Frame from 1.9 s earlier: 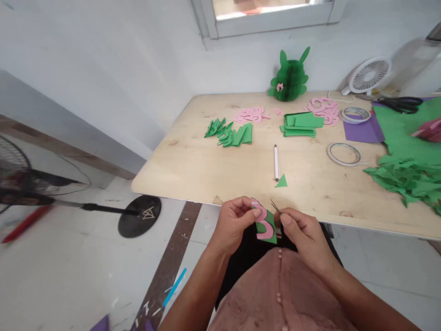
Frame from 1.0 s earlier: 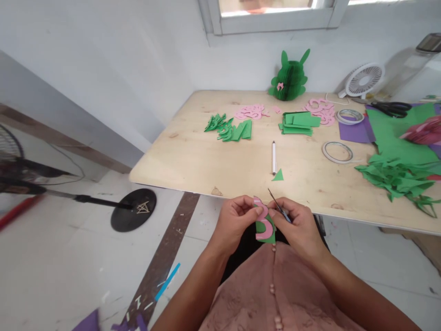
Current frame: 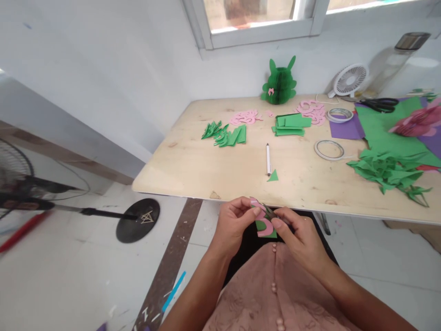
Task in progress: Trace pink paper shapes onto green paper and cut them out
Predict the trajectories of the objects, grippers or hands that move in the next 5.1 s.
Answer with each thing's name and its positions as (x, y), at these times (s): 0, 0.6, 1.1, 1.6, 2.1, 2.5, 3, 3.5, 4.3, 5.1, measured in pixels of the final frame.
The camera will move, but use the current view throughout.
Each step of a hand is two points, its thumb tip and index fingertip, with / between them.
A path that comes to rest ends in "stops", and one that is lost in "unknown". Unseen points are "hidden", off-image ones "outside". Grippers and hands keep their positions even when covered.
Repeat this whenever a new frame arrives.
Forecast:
small thread snips: (271, 212) (267, 212) (268, 212) (267, 212) (268, 210) (270, 213) (268, 212) (268, 211) (267, 211) (274, 203)
right hand: (272, 220)/(269, 225) (269, 218)/(266, 226) (271, 217)/(269, 229) (269, 218)/(268, 229) (271, 215)/(270, 229) (269, 218)/(269, 226) (268, 218)/(268, 228) (268, 218)/(266, 227) (268, 217)/(265, 226) (277, 207)/(271, 219)

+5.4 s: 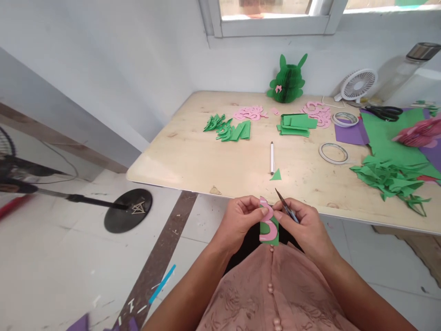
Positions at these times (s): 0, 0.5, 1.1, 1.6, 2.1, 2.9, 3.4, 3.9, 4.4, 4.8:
green paper with pink curly template: (269, 224) (263, 218) stops
small thread snips: (287, 207) (277, 204) (275, 208) stops
right hand: (272, 211)/(273, 216) (281, 209)/(278, 224) (275, 216)/(275, 226) (273, 216)/(275, 227) (274, 216)/(275, 227) (273, 216)/(275, 227) (276, 212)/(277, 228) stops

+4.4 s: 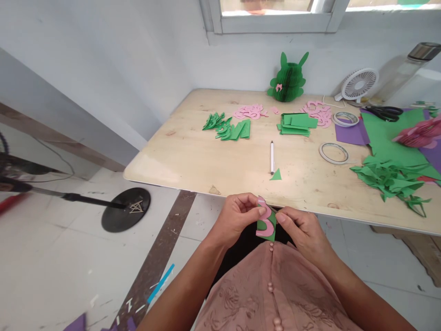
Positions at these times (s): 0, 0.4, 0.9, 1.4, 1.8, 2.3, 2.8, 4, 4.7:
small thread snips: (276, 211) (275, 208) (285, 202) (283, 203) (285, 200) (283, 209) stops
right hand: (276, 214)/(277, 232) (277, 212)/(279, 231) (277, 212)/(272, 210) (271, 209)/(270, 215) (274, 206)/(276, 212) (270, 217)/(270, 219) (270, 216)/(270, 218) (271, 216)/(277, 222) (270, 215)/(274, 220)

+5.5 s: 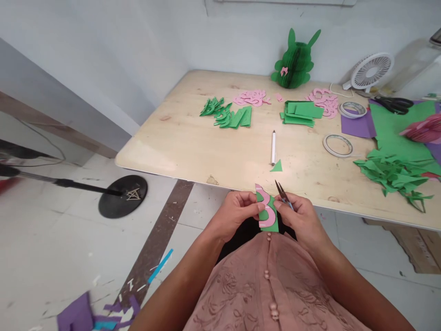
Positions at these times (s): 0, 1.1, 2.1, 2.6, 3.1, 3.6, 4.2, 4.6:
green paper with pink curly template: (267, 211) (267, 214) (257, 224) stops
small thread snips: (285, 197) (283, 197) (287, 215) stops
left hand: (270, 206)/(266, 211) (270, 210)/(264, 213) (264, 224)/(258, 222) (264, 225)/(258, 224) (266, 226)/(260, 223) stops
right hand: (272, 201)/(272, 209) (271, 204)/(273, 212) (284, 225)/(294, 232) (283, 226)/(286, 231) (282, 229)/(291, 234) stops

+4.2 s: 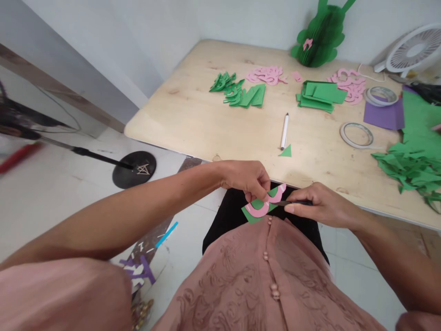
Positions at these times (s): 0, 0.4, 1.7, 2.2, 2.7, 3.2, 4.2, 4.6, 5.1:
left hand: (271, 206)/(265, 202) (270, 205)/(263, 202) (269, 203)/(263, 200) (267, 202)/(263, 200) (266, 201)/(262, 200) (267, 202)/(263, 200) (266, 202)/(261, 199) (265, 199)/(259, 199) (264, 199)/(258, 199)

